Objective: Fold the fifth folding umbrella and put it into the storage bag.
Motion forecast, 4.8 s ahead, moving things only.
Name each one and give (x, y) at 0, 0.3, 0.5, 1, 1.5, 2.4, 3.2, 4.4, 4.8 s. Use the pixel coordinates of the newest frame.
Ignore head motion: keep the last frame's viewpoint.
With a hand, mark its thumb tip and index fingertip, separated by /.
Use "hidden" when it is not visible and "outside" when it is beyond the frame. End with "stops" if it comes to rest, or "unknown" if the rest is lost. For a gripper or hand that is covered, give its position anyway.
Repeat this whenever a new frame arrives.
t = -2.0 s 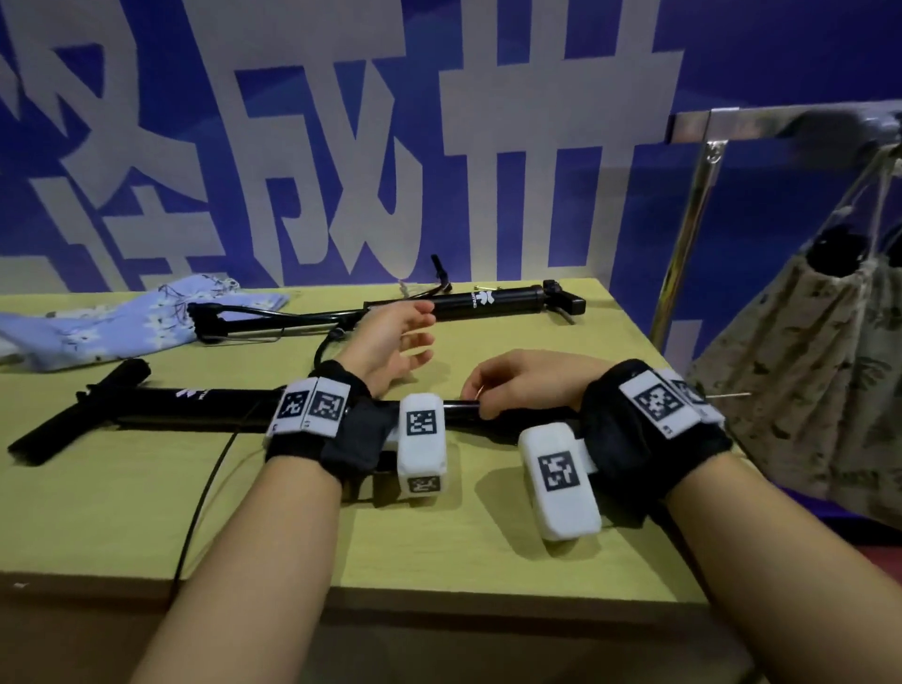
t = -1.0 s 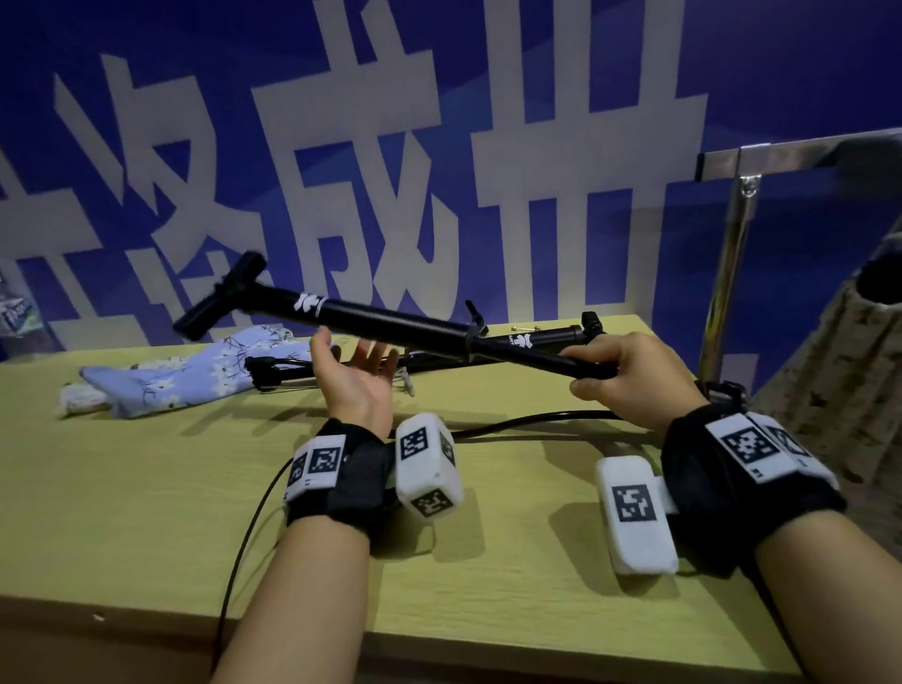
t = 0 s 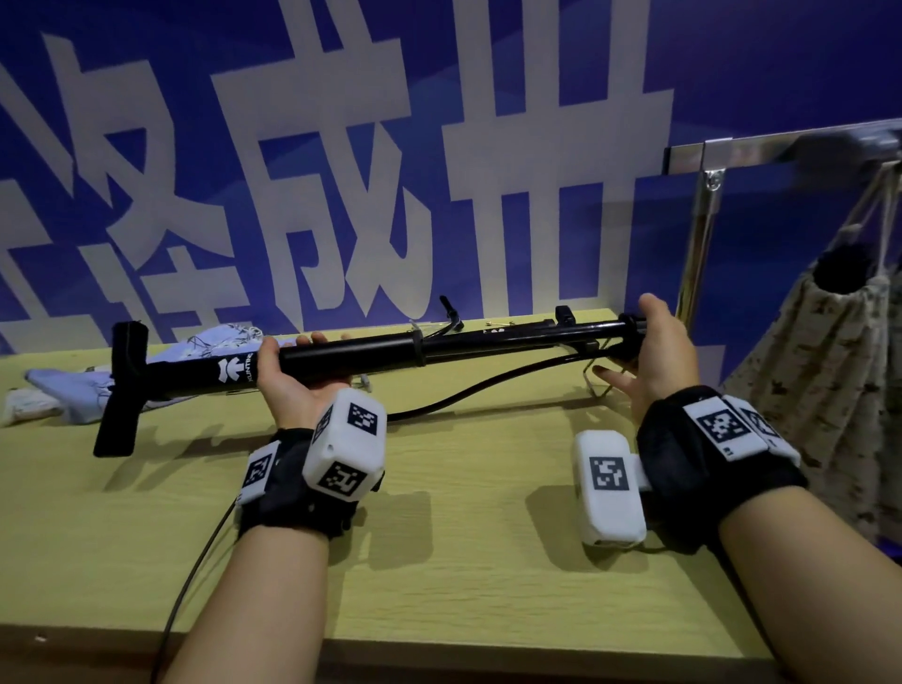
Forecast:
black bicycle pump with hose: (395, 351) (395, 370) (390, 379) (398, 379) (426, 354) (467, 379) (485, 377) (472, 376) (475, 373)
left hand: (279, 329)/(297, 340) (305, 344)/(302, 359) (292, 359)/(290, 376) (318, 354)/(317, 372) (323, 322)/(329, 331) (273, 362)/(279, 373) (297, 353)/(303, 363) (316, 344)/(322, 353) (339, 335)/(339, 348)
right hand: (632, 301)/(632, 307) (633, 328)/(630, 326) (633, 333)/(626, 327) (617, 338)/(618, 332) (639, 331)/(635, 326) (666, 334)/(666, 330) (656, 347)/(660, 342) (615, 358)/(614, 364) (625, 354)/(608, 363)

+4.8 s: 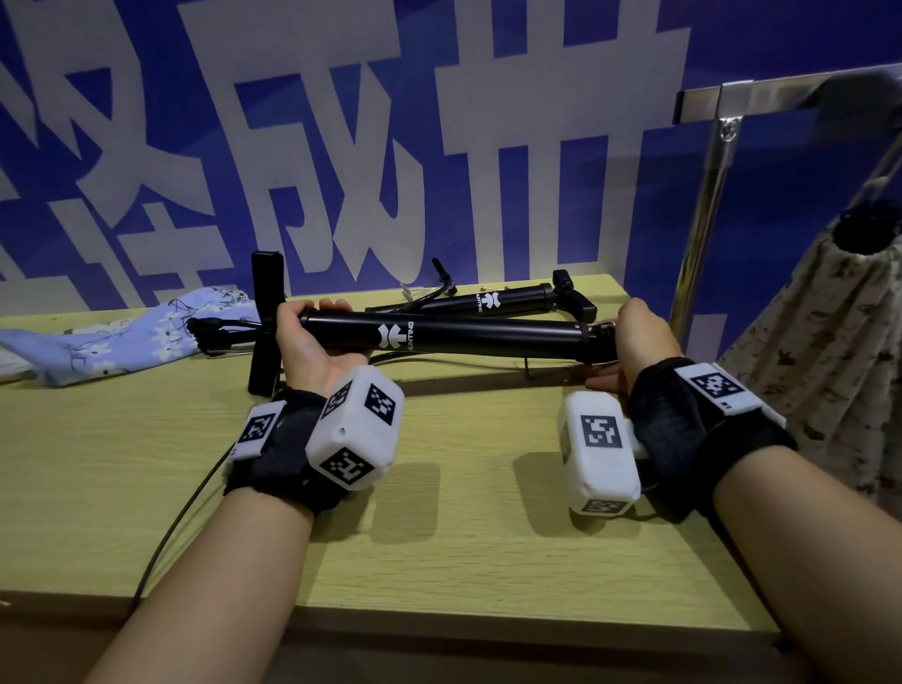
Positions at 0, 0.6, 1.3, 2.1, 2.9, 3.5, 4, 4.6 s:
black bicycle pump with hose: (465, 336) (476, 332) (549, 338) (579, 331) (590, 327) (559, 369) (574, 366) (603, 368)
left hand: (320, 293)/(319, 307) (330, 283)/(342, 295) (421, 305)/(452, 320) (338, 303)/(350, 311) (444, 341)/(448, 372) (331, 296)/(329, 293) (373, 351)/(391, 343) (360, 366)/(398, 353)
right hand: (624, 317)/(606, 328) (593, 307)/(615, 322) (515, 358)/(511, 326) (532, 345)/(545, 315) (552, 340)/(563, 305) (533, 384)/(522, 351) (546, 351)/(533, 336) (451, 350)/(428, 316)

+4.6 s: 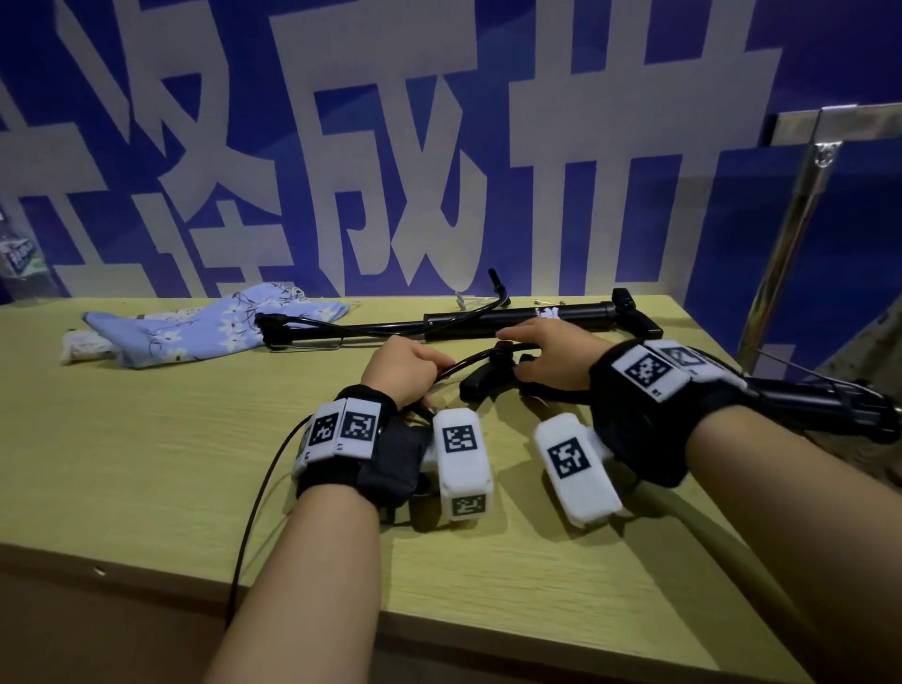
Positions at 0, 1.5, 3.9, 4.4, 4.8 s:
black bicycle pump with hose: (676, 395) (712, 383) (635, 384) (632, 384) (644, 382)
small metal inflation needle: hidden hidden (518, 292) (529, 281) (542, 269)
left hand: (422, 373)/(460, 363) (432, 365)/(468, 360) (493, 337)/(491, 347) stops
right hand: (516, 364)/(491, 328) (509, 346)/(498, 350) unknown

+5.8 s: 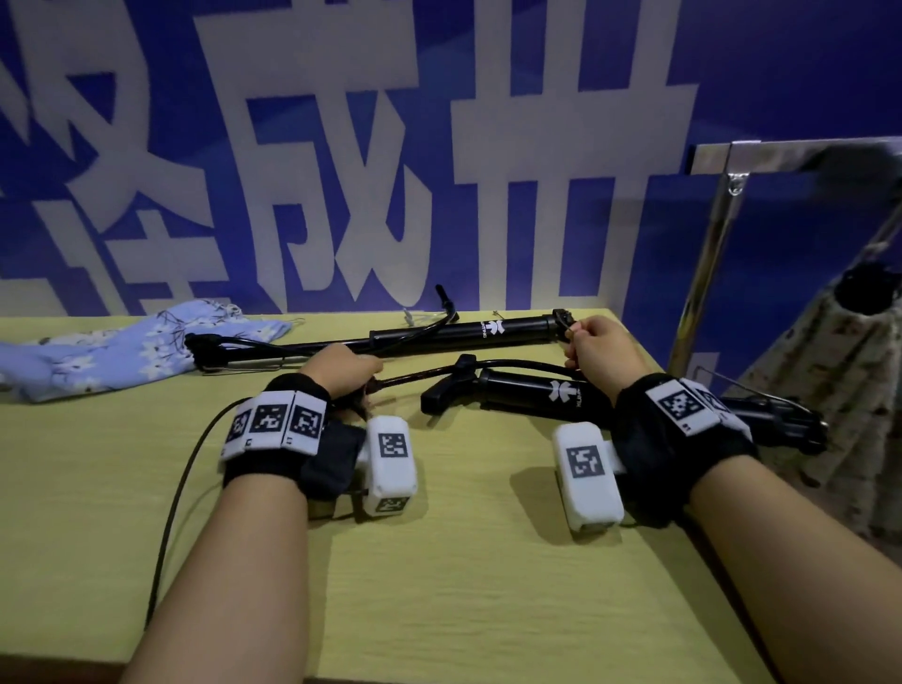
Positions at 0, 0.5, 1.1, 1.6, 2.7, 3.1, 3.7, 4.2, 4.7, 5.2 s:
black bicycle pump with hose: (603, 405) (604, 398) (593, 405) (573, 420) (688, 436) (686, 429) (680, 423) (680, 421) (683, 420) (648, 414)
small metal inflation needle: (562, 323) (572, 324) (540, 328) (505, 333) (483, 358) (487, 350) (489, 357) (492, 361) (489, 365) hidden
left hand: (380, 364)/(374, 386) (423, 291)/(441, 320) (458, 351)/(447, 304) (450, 336)/(424, 307) (468, 342)/(436, 307) (459, 343)/(434, 309) (453, 349)/(437, 314) (455, 351)/(440, 316) (447, 344)/(440, 315) (414, 315)/(427, 325)
right hand: (581, 333)/(562, 336) (582, 338)/(567, 338) (540, 326)/(533, 333) (493, 334)/(489, 335) (468, 360)/(471, 364) (465, 369)/(466, 373) (463, 378)/(479, 373) (466, 381)/(486, 375) (476, 376)/(482, 372) (536, 391)/(538, 353)

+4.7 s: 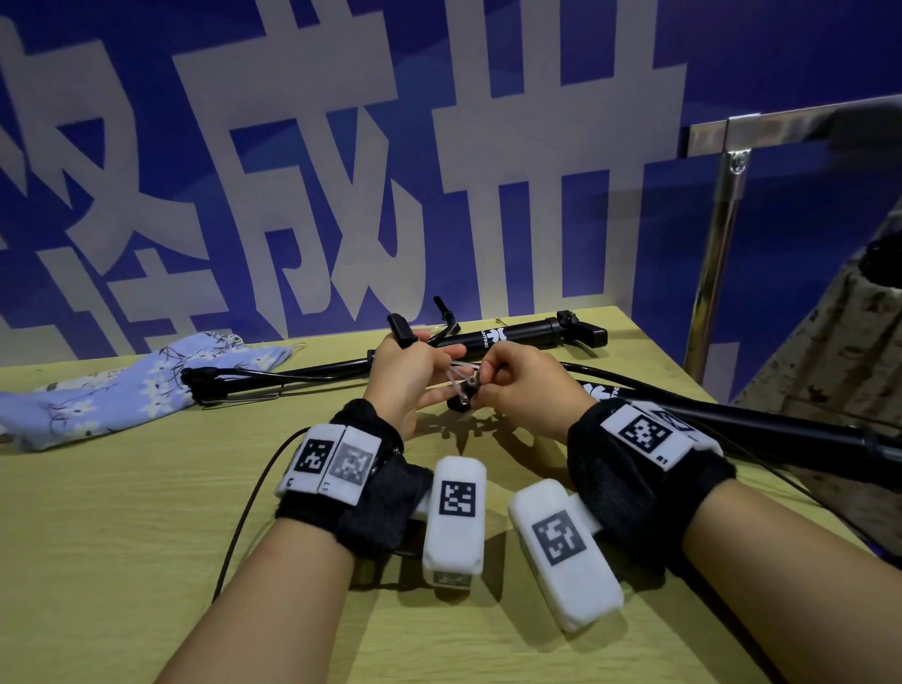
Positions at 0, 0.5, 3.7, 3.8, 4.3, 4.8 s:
black bicycle pump with hose: (705, 420) (666, 416) (586, 411) stops
blue floral drawstring bag: (134, 392) (134, 392) (125, 394) (127, 392) (70, 420) (54, 353)
left hand: (443, 358)/(434, 328) (405, 330)/(421, 339) (211, 427)/(198, 424) (215, 429)/(203, 430) (183, 439)/(165, 443) (125, 303)/(108, 262)
right hand: (476, 390)/(480, 385) (542, 400)/(542, 359) (449, 375)/(453, 382) (448, 374)/(458, 384) (430, 341)/(453, 387) (431, 368)/(456, 375)

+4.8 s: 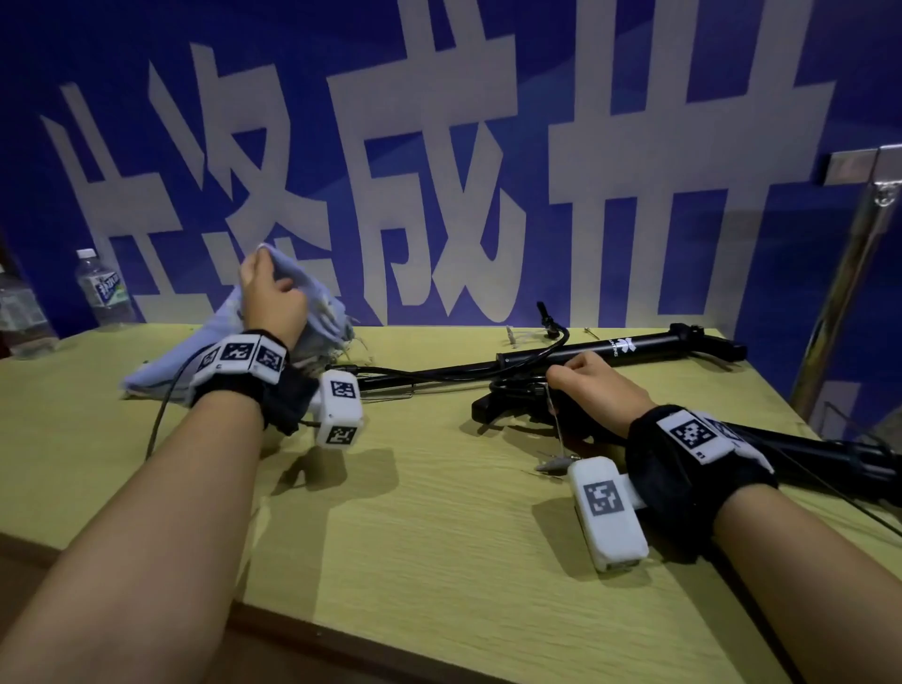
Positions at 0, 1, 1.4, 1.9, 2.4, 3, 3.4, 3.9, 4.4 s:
black bicycle pump with hose: (684, 430) (781, 492) (824, 524) (842, 528) (843, 537) (829, 544) (833, 554) (848, 454) (867, 353)
blue floral drawstring bag: (247, 324) (440, 433) (399, 451) (399, 451) (399, 451) (485, 481) (446, 474) (476, 448) (546, 490)
left hand: (285, 288)/(275, 254) (393, 381)/(347, 314) (591, 474)/(601, 463) (607, 492)/(583, 479) (599, 487)/(589, 471) (500, 516)/(472, 500) (479, 509)/(464, 501) (449, 329)/(443, 340) (510, 338)/(521, 384)
right hand: (535, 372)/(552, 381) (587, 476)/(593, 471) (591, 502)/(601, 493) (603, 508)/(600, 428) (599, 519)/(598, 479) (611, 528)/(601, 487) (620, 529)/(609, 485) (658, 423)/(644, 372) (686, 332)/(684, 279)

